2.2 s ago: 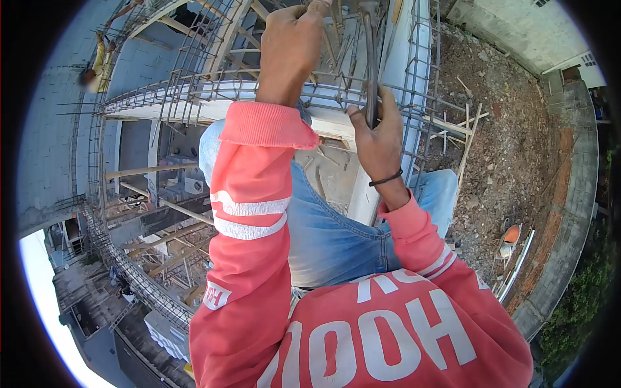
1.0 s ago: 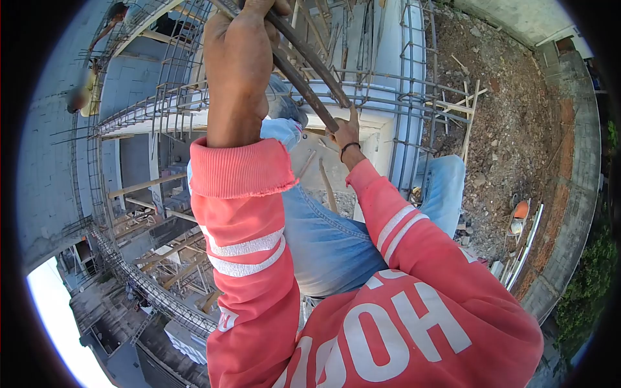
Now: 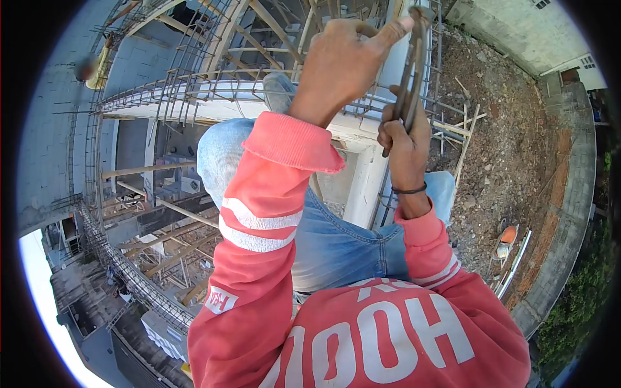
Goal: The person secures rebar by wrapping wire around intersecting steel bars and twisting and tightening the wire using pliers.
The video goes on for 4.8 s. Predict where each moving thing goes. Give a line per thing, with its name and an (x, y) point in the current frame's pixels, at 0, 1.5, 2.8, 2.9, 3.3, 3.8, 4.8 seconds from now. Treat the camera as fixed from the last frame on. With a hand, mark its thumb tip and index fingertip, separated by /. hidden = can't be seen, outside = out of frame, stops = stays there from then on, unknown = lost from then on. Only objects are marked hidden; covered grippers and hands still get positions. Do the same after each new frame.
long-handled metal pliers: (408, 80) (384, 132) (390, 128) (390, 130) (390, 125) (386, 126) (396, 65)
left hand: (402, 27)/(370, 48) outside/(333, 8) outside/(332, 3) outside/(330, 6) outside/(329, 7) outside/(329, 12) outside/(314, 4)
right hand: (382, 120)/(388, 93) (365, 134)/(373, 119) (371, 131)/(377, 122) (371, 132)/(380, 122) (368, 132)/(372, 117) (363, 129)/(368, 122) (391, 82)/(387, 83)

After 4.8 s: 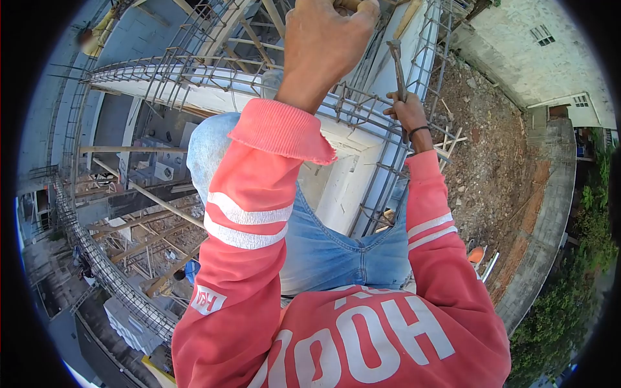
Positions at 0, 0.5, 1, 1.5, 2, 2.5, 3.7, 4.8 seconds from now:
long-handled metal pliers: (400, 82) (362, 93) (382, 78) (376, 79) (378, 85) (368, 92) hidden (364, 72)
left hand: outside/(356, 12) (379, 2)/(364, 16) outside/(355, 11) (381, 2)/(365, 15) (385, 2)/(369, 13) (393, 9)/(377, 20) (393, 10)/(375, 19) (395, 16)/(378, 26)
right hand: (391, 98)/(387, 98) (369, 112)/(369, 106) (387, 96)/(393, 94) (383, 98)/(389, 95) (382, 100)/(381, 99) (375, 104)/(382, 97) (362, 83)/(370, 74) (369, 85)/(373, 77)

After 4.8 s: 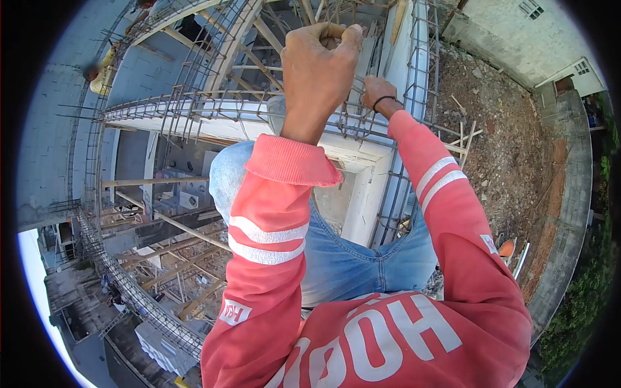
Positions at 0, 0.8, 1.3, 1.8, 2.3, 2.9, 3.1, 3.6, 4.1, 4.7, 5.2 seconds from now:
long-handled metal pliers: (360, 85) (369, 84) (331, 130) (363, 125) (363, 115) (352, 143) (340, 191) (364, 165) (373, 66) (359, 66) (375, 106)
left hand: (358, 32)/(348, 45) (342, 26)/(336, 39) (334, 25)/(336, 38) (342, 27)/(335, 43) (341, 21)/(332, 36) (336, 22)/(326, 38) (332, 24)/(326, 37) (334, 29)/(330, 39) (286, 10)/(295, 28) unknown
right hand: (367, 97)/(370, 88) (376, 99)/(379, 92) (340, 156)/(343, 137) (350, 138)/(349, 133) (352, 108)/(355, 114) (354, 168)/(349, 161) (346, 204)/(349, 203) (359, 178)/(358, 176) (399, 79)/(382, 62) (391, 68)/(383, 69) (396, 85)/(387, 84)

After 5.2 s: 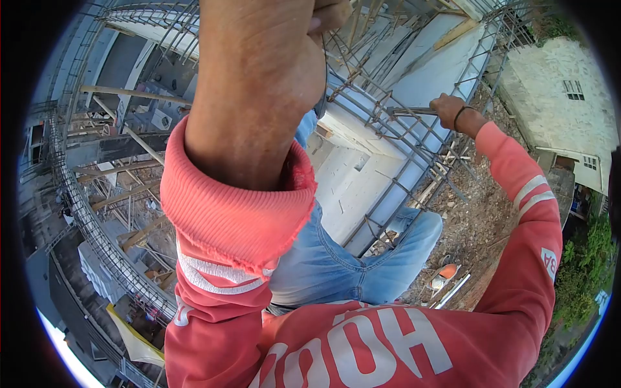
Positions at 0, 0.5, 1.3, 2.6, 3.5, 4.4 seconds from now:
long-handled metal pliers: (413, 112) (421, 80) (392, 181) (440, 199) hidden hidden
thin tie wire: hidden hidden (400, 86) (445, 54) (454, 105) hidden
right hand: (445, 104)/(437, 97) (448, 99)/(442, 91) (390, 213)/(390, 209) (435, 198)/(436, 196) (454, 198)/(466, 187) (454, 215)/(440, 210)

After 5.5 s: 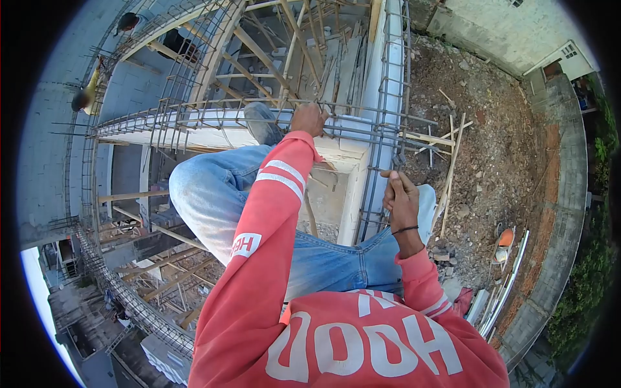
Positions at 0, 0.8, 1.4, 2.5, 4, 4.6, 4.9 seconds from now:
long-handled metal pliers: hidden (409, 162) (421, 130) (333, 165) (327, 136) (328, 137) (327, 131)
thin tie wire: hidden (319, 152) (227, 146) (233, 127) (238, 121) (246, 121) (247, 123)
left hand: (327, 115)/(314, 115) (307, 112)/(318, 123) (195, 86)/(206, 89) (202, 78)/(217, 80) (213, 74)/(229, 78) (218, 72)/(234, 76) (216, 72)/(234, 76)
right hand: (392, 174)/(380, 177) (408, 167)/(416, 156) (444, 119)/(434, 115) (325, 177)/(329, 175) (322, 158)/(329, 154) (321, 153)/(328, 149) (321, 147)/(330, 144)

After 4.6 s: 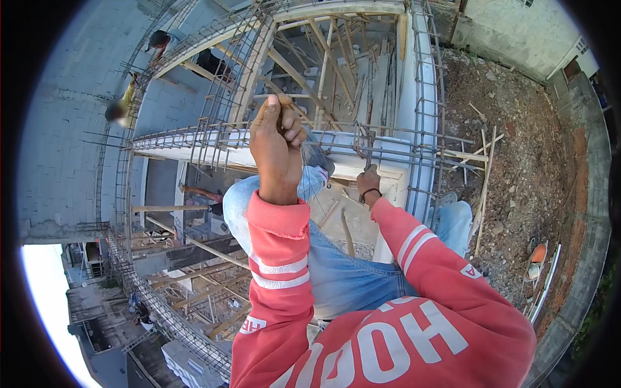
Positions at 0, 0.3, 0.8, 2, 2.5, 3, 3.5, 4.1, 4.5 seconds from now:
long-handled metal pliers: (369, 158) (368, 152) (364, 158) (437, 140) (434, 168) hidden hidden hidden hidden
thin tie wire: (300, 145) (301, 148) hidden (336, 117) (353, 120) (403, 135) (396, 141) (408, 139) (410, 139)
right hand: (362, 174)/(369, 170) (363, 168)/(371, 165) (362, 177)/(369, 174) (430, 160)/(434, 153) (437, 177)/(441, 170) (411, 147)/(397, 151) (400, 148)/(391, 152) (414, 137)/(404, 134) (411, 143)/(404, 144)

